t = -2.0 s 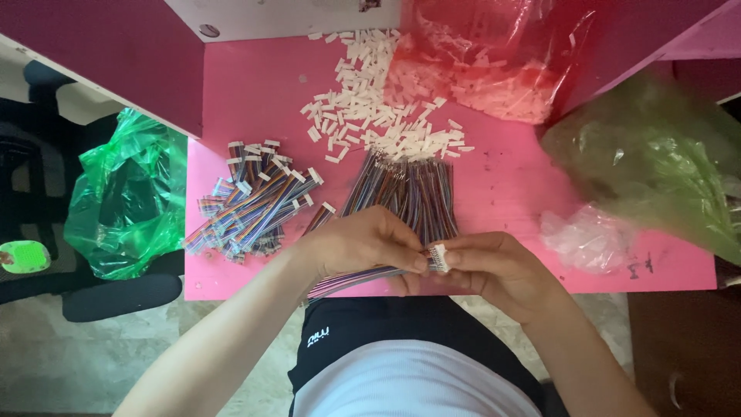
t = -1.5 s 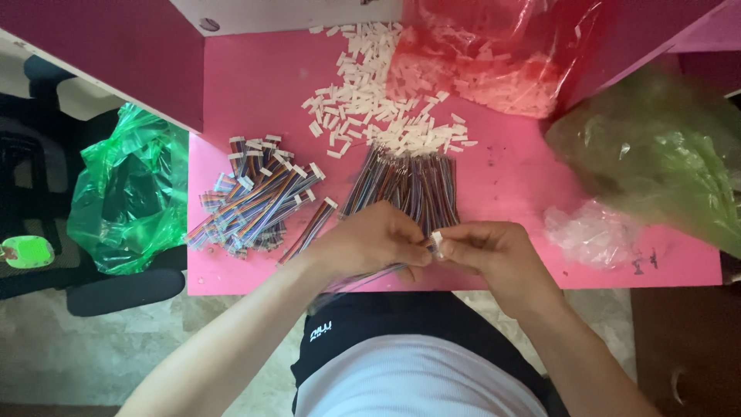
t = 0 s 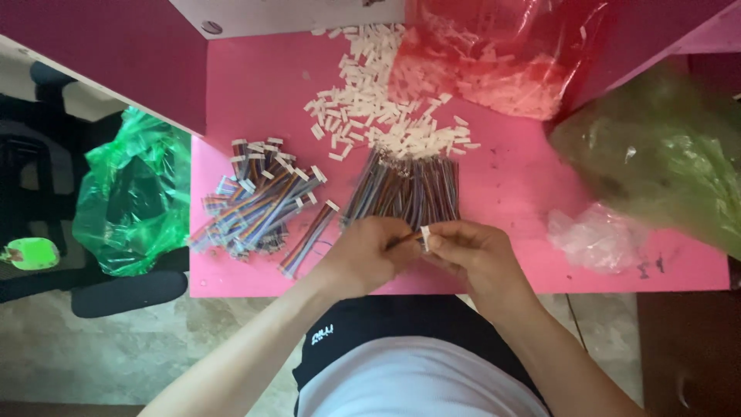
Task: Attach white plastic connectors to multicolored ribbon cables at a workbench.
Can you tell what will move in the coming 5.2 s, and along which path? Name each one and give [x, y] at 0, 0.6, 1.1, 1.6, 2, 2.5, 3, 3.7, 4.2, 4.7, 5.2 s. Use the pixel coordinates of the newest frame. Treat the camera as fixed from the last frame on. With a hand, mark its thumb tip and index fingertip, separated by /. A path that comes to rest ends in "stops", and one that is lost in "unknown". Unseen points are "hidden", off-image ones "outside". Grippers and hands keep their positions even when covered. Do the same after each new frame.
multicolored ribbon cable: [388, 247] [308, 219] [310, 222] [299, 231] stops
white plastic connector: [425, 239] [327, 195] [330, 204] stops
handful of white connectors: hidden hidden hidden [445, 100] [532, 137] hidden hidden [518, 267] [488, 273] [458, 237] [472, 227]
multicolored ribbon cable: hidden hidden hidden hidden hidden hidden [481, 202] [488, 213] [460, 166] [413, 174] [400, 259]
left hand: [419, 248]/[404, 255] [311, 201]/[308, 201] [324, 209]/[315, 194] [449, 212]/[447, 207] [493, 228]/[497, 204] [314, 261]/[310, 247] [424, 200]/[418, 194] [449, 221]/[457, 225] [447, 185]/[450, 189] [422, 187]/[434, 190] [428, 221]/[437, 224]
right hand: [434, 242]/[427, 234] [452, 142]/[453, 136] [401, 129]/[417, 110] [441, 87]/[436, 94] [534, 108]/[529, 111] [487, 227]/[485, 220] [468, 243]/[475, 240] [492, 229]/[488, 232] [461, 226]/[467, 243] [429, 241]/[424, 248] [452, 180]/[452, 217]

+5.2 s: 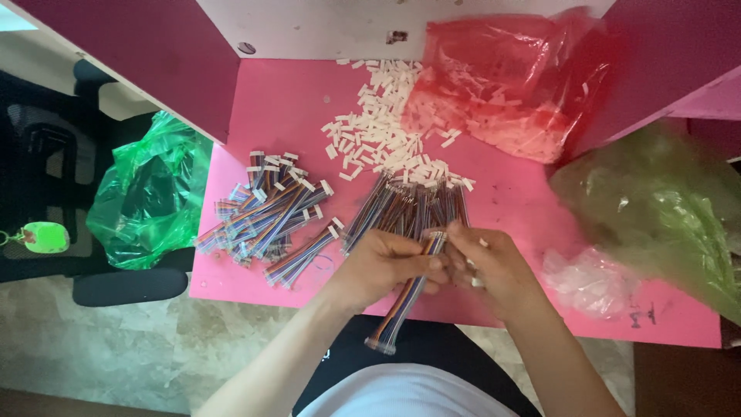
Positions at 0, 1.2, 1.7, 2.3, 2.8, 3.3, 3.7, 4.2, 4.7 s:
handful of white connectors: [476, 271] [463, 269] [461, 270] [453, 260] [452, 274] [455, 287] [469, 286] stops
multicolored ribbon cable: [404, 295] [391, 295] [387, 295] [377, 282] [384, 298] [377, 283] [367, 289] stops
left hand: [435, 261]/[442, 265] [415, 260]/[426, 264] [416, 259]/[426, 264] [407, 244]/[417, 250] [416, 273]/[427, 277] [410, 259]/[422, 259] [408, 281]/[407, 288] stops
right hand: [460, 223]/[458, 259] [437, 224]/[451, 254] [436, 228]/[453, 261] [440, 217]/[411, 220] [436, 243]/[415, 234] [432, 254]/[422, 259] [440, 266]/[429, 262] stops

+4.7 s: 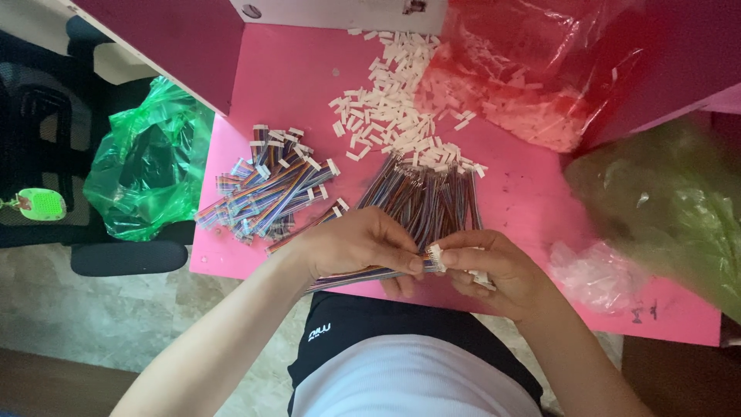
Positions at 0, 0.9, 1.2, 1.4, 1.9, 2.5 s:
handful of white connectors: [482, 278] [485, 278] [487, 277] [478, 247] [479, 247] [471, 255]
left hand: [419, 267]/[418, 277] [420, 269]/[420, 276] [420, 269]/[418, 279] [423, 262]/[417, 272] [425, 254]/[427, 266] [409, 247]/[411, 256]

